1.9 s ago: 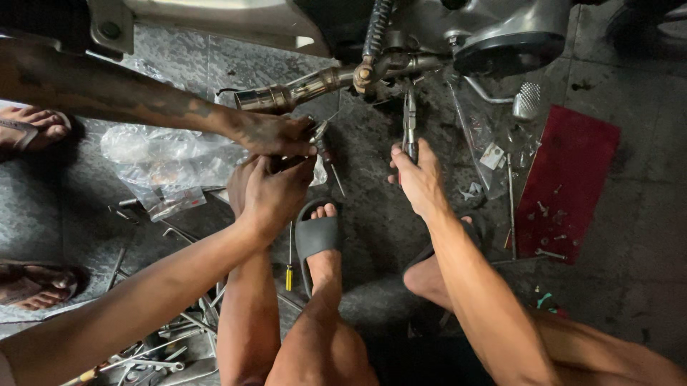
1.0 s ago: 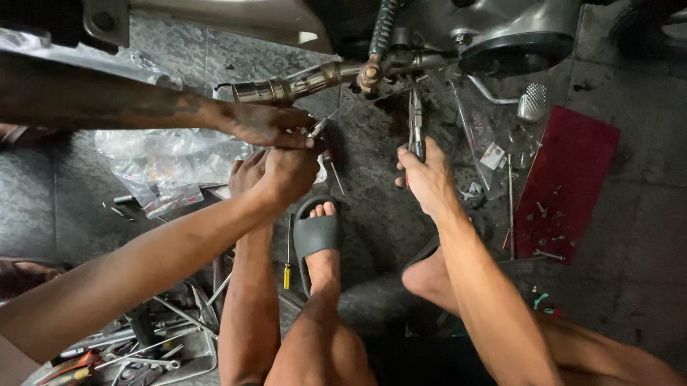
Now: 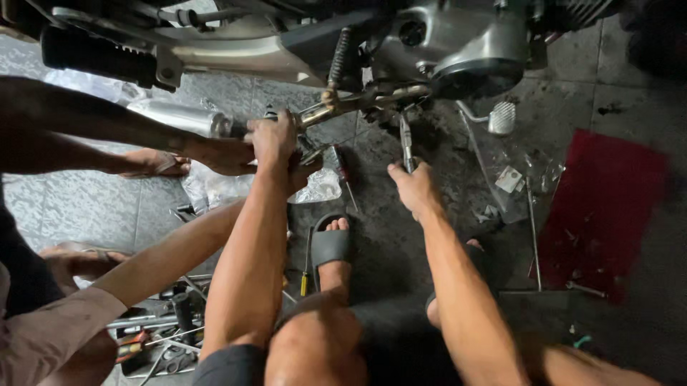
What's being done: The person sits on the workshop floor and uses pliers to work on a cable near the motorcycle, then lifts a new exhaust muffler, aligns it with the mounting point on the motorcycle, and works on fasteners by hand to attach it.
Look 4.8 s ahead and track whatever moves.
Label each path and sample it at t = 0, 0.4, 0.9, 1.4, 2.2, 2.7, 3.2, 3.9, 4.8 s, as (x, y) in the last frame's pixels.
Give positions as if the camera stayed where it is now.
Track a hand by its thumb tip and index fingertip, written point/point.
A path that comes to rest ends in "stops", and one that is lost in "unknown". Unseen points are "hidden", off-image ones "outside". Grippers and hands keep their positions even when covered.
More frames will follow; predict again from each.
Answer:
dark-handled combination pliers: (407, 148) (400, 145) (394, 148) (391, 147) (390, 150) (388, 148) (395, 146) (399, 150) (407, 153)
thin metal wire cable: hidden hidden hidden (350, 129) (350, 133) (345, 129) hidden hidden (381, 119)
left hand: (282, 93)/(235, 109) (265, 88)/(280, 116) (314, 159)/(279, 100) (272, 93)/(271, 103) (302, 131)/(271, 108) (268, 102)/(267, 118) (271, 108)/(267, 124) (282, 139)/(274, 132) (372, 140)/(369, 133)
right hand: (390, 165)/(396, 169) (382, 164)/(389, 166) (378, 169)/(388, 166) (375, 170)/(385, 167) (373, 173)/(382, 172) (372, 168)/(378, 168) (378, 162)/(384, 160) (386, 168)/(392, 165) (397, 174)/(409, 159)

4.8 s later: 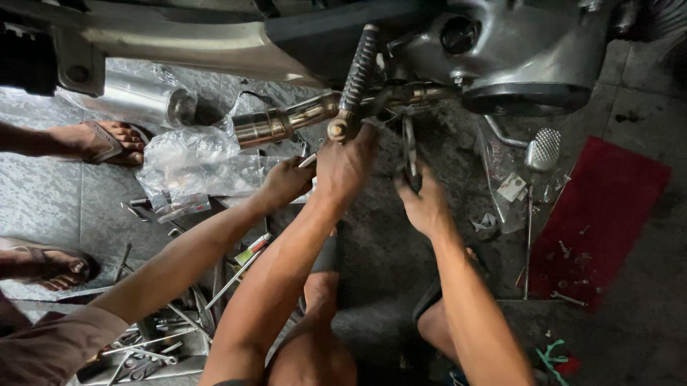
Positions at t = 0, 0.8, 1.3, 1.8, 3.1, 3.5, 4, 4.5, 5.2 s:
silver locking pliers: (308, 161) hidden hidden hidden (373, 225) (386, 227) (384, 223) (396, 227) (392, 223)
thin metal wire cable: (389, 120) (383, 128) (379, 133) hidden (402, 141) (409, 143) (406, 137) (409, 142) (405, 138)
left hand: (373, 141)/(370, 132) (366, 142)/(359, 143) (345, 155)/(347, 139) (373, 163)/(370, 159) (360, 220)/(360, 231) (379, 229)/(376, 234) (381, 226)/(384, 223) (389, 233)/(382, 233) (391, 227)/(389, 232)
right hand: (397, 180)/(411, 162) (328, 197)/(323, 183) (307, 205)/(307, 198) (349, 194)/(383, 190) (373, 231)/(370, 229) (389, 235)/(383, 229) (392, 236)/(388, 228) (399, 241)/(394, 233) (400, 238)/(390, 230)

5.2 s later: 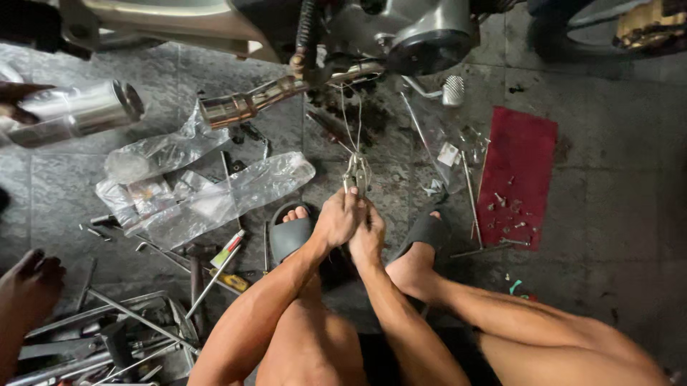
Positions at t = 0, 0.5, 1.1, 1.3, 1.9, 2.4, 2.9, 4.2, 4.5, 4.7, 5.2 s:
silver locking pliers: (354, 182) (351, 205) (282, 224) (263, 231) (172, 232) stops
thin metal wire cable: (352, 116) (353, 107) (353, 107) (361, 101) (369, 108) (368, 117) hidden (357, 214) (356, 200) hidden hidden
left hand: (354, 186)/(354, 197) (357, 215)/(355, 218) (295, 216)/(292, 214) (267, 212)/(259, 230) (320, 148)/(307, 148) (341, 109)/(345, 115) (348, 113)/(331, 109) (274, 169)/(285, 179) (250, 277)/(254, 279) (251, 270)/(252, 270) (259, 244)/(259, 242)
right hand: (364, 200)/(355, 199) (369, 217)/(365, 225) (338, 114)/(322, 120) (352, 108)/(341, 114) (364, 114)/(357, 116) (360, 100)/(353, 98) (360, 155)/(363, 167) (356, 213)/(353, 217) (360, 186)/(358, 191) (341, 190)/(342, 194) (362, 190)/(360, 182)

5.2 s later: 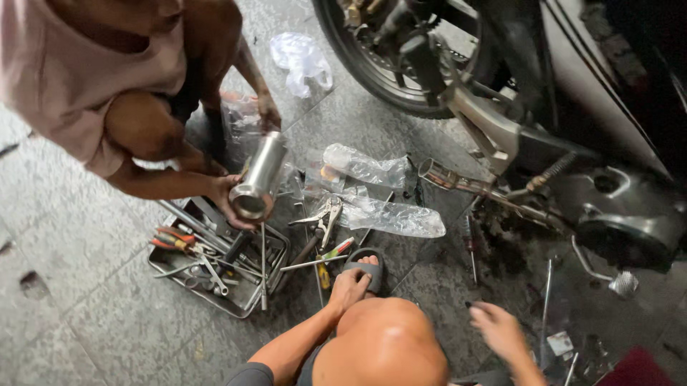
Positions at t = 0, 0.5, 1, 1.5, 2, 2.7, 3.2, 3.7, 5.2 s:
steel exhaust muffler with yellow logo: (261, 174) (261, 174) (261, 174) (261, 174) (261, 174) (261, 174) (332, 127) (340, 118) (363, 97)
left hand: (369, 273)/(367, 273) (332, 237)/(337, 239) (327, 245)/(333, 248) (382, 232)/(385, 231) (408, 235)/(409, 236) (378, 178)/(362, 172) (398, 141)/(393, 133) (411, 147)/(402, 139) (424, 136)/(402, 133)
right hand: (472, 305)/(471, 299) (519, 325)/(529, 320) (496, 299)/(499, 282) (527, 298)/(524, 279) (565, 327)/(563, 308) (555, 321)/(550, 306) (581, 336)/(577, 321) (579, 324)/(570, 313) (485, 178)/(463, 181)

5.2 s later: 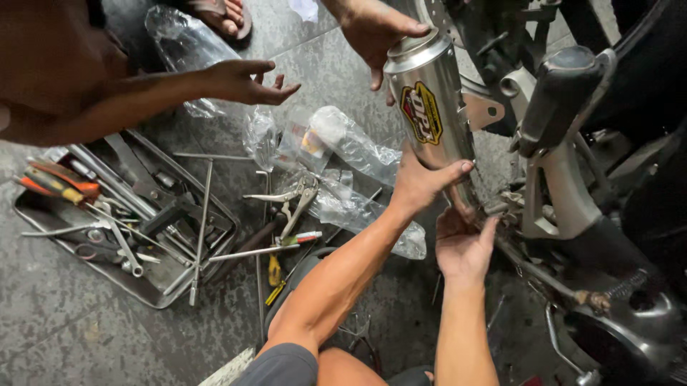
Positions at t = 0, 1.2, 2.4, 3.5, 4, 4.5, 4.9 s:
steel exhaust muffler with yellow logo: (432, 107) (457, 111) (450, 110) (435, 104) (438, 97) (447, 96) (451, 93)
left hand: (467, 164)/(432, 137) (453, 169)/(432, 137) (457, 163)/(432, 142) (474, 129)/(435, 95) (480, 124)/(446, 87) (487, 125)/(451, 87) (489, 127)/(454, 86)
right hand: (496, 218)/(468, 208) (481, 220)/(464, 212) (487, 219)/(462, 211) (505, 218)/(478, 203) (512, 218)/(482, 200) (513, 217)/(486, 195) (513, 218)/(480, 199)

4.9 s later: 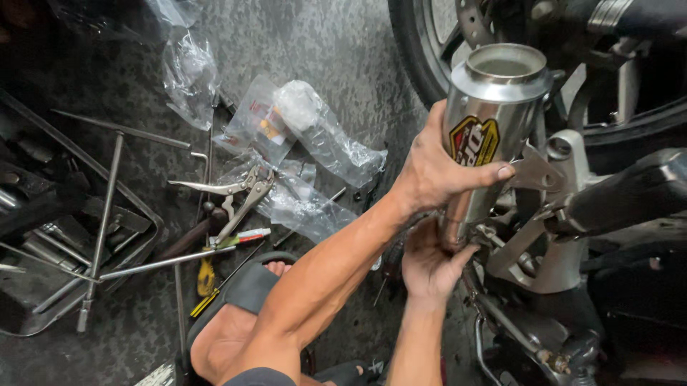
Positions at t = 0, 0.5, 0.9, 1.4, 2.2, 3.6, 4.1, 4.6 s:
steel exhaust muffler with yellow logo: (488, 137) (490, 134) (483, 129) (470, 136) (465, 131) (456, 138) (446, 182) (436, 192)
left hand: (505, 176)/(465, 105) (500, 170)/(484, 91) (496, 169)/(478, 97) (490, 169)/(472, 105) (493, 164)/(474, 93) (476, 174)/(450, 123) (448, 161)/(431, 166) (432, 157)/(416, 155)
right hand: (478, 248)/(446, 218) (481, 243)/(446, 228) (475, 245)/(444, 220) (425, 268)/(414, 250) (465, 250)/(443, 238) (357, 308)/(347, 303) (332, 326)/(325, 322) (307, 336)/(302, 335)

